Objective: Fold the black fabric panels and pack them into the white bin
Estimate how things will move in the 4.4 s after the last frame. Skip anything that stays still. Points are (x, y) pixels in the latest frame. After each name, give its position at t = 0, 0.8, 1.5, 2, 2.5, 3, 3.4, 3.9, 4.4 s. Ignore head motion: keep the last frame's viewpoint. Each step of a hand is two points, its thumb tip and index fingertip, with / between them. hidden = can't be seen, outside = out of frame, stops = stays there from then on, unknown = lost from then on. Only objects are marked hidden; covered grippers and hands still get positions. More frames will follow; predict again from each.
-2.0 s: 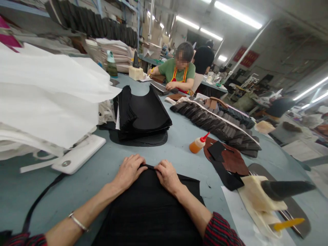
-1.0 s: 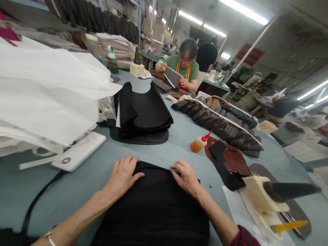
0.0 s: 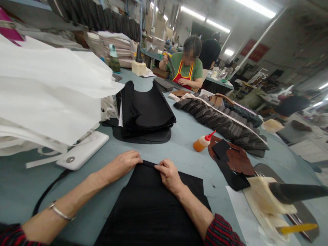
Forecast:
stack of black fabric panels: (155, 209) (158, 213) (164, 209) (164, 205) (162, 205) (162, 205) (162, 209) (164, 208) (161, 211)
left hand: (139, 162)/(142, 163) (139, 176)/(147, 166) (150, 179)/(160, 171) (165, 183)/(173, 175) (185, 187)/(193, 181) (179, 185)/(182, 178) (171, 183)/(178, 176) (149, 170)/(150, 171) (159, 175)/(158, 172)
right hand: (161, 168)/(154, 167) (163, 171)/(156, 168) (205, 186)/(198, 181) (203, 188)/(197, 182) (202, 189)/(198, 183) (198, 186)/(192, 182) (195, 188)/(189, 180) (211, 188)/(206, 187) (179, 182)/(176, 176)

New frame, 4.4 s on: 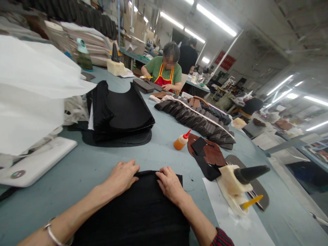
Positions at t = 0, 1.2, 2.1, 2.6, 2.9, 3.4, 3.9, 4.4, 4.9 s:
stack of black fabric panels: (139, 212) (134, 209) (133, 213) (133, 215) (133, 215) (135, 215) (142, 214) (141, 209) (140, 208)
left hand: (137, 176)/(136, 174) (120, 176)/(120, 166) (115, 167)/(119, 169) (111, 170)/(118, 167) (109, 173)/(118, 167) (113, 182)/(123, 169) (126, 181)/(134, 172) (142, 182)/(152, 175) (165, 183)/(168, 179)
right hand: (159, 180)/(155, 175) (132, 182)/(134, 160) (139, 170)/(133, 172) (138, 170)/(133, 171) (136, 173)/(128, 168) (144, 172)/(138, 171) (180, 178)/(175, 179) (181, 182)/(177, 178) (179, 183)/(177, 180)

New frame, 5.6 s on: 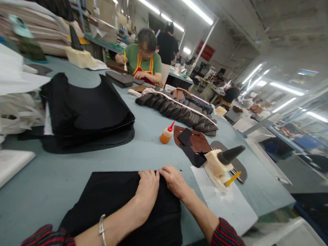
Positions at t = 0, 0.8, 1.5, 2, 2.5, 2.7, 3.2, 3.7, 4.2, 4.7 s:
stack of black fabric panels: (127, 210) (129, 213) (126, 229) outside (119, 244) (122, 240) (118, 242) (123, 236) (126, 215) (127, 215)
left hand: (151, 180)/(155, 174) (90, 183)/(98, 179) (121, 182)/(122, 177) (128, 213)/(128, 206) (134, 212)/(147, 196) (138, 204)/(149, 190) (142, 225)/(151, 199) (137, 201)/(149, 186) (135, 177)/(143, 166) (106, 189)/(113, 174)
right hand: (166, 174)/(161, 172) (179, 174)/(175, 174) (171, 171)/(168, 172) (150, 185)/(158, 190) (168, 188)/(164, 188) (169, 184)/(165, 185) (170, 221)/(164, 188) (171, 188)/(163, 181) (172, 171)/(170, 164) (145, 173)/(139, 174)

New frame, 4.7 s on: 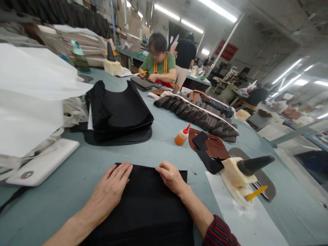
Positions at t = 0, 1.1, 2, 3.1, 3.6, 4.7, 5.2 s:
stack of black fabric panels: (143, 207) (142, 204) (141, 201) (142, 197) stops
left hand: (127, 180)/(134, 168) (158, 184)/(167, 173) (168, 179)/(180, 172) (166, 178)/(170, 177) (166, 180)/(170, 179) (177, 188)/(174, 186) (175, 185)/(170, 181)
right hand: (161, 171)/(155, 171) (188, 174)/(185, 172) (186, 176)/(182, 173) (185, 175)/(183, 174) (187, 181)/(185, 182) (184, 174)/(182, 175) (186, 171)/(184, 168)

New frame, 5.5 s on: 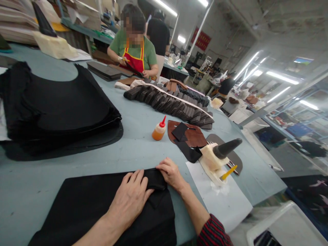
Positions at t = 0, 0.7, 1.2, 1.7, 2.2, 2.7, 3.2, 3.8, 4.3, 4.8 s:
left hand: (151, 187)/(147, 181) (154, 184)/(149, 169) (153, 184)/(151, 169) (160, 187)/(155, 169) (159, 188)/(156, 169) (152, 194)/(150, 172) (146, 175)/(150, 171) (146, 179)/(156, 169) (148, 178)/(158, 168) (150, 177)/(161, 169)
right hand: (161, 168)/(156, 169) (163, 170)/(158, 168) (166, 169)/(159, 169) (163, 174)/(158, 169) (169, 171)/(164, 167) (171, 172)/(165, 172) (171, 171)/(168, 166) (168, 170)/(162, 169) (168, 171)/(164, 167) (168, 171)/(162, 170)

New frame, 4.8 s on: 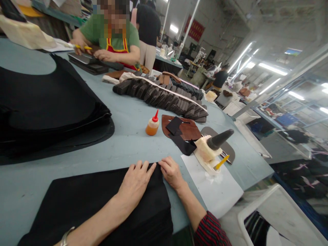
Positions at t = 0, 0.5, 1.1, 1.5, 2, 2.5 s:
stack of black fabric panels: (104, 208) (104, 210) (112, 215) (111, 216) (107, 236) outside
left hand: (144, 173)/(155, 164) (144, 175)/(153, 165) (100, 191)/(96, 168) (106, 183)/(100, 162) (44, 215)/(38, 194) outside
right hand: (163, 165)/(157, 164) (159, 169)/(152, 163) (161, 169)/(152, 164) (149, 173)/(144, 163) (169, 185)/(169, 175) (159, 203)/(166, 186)

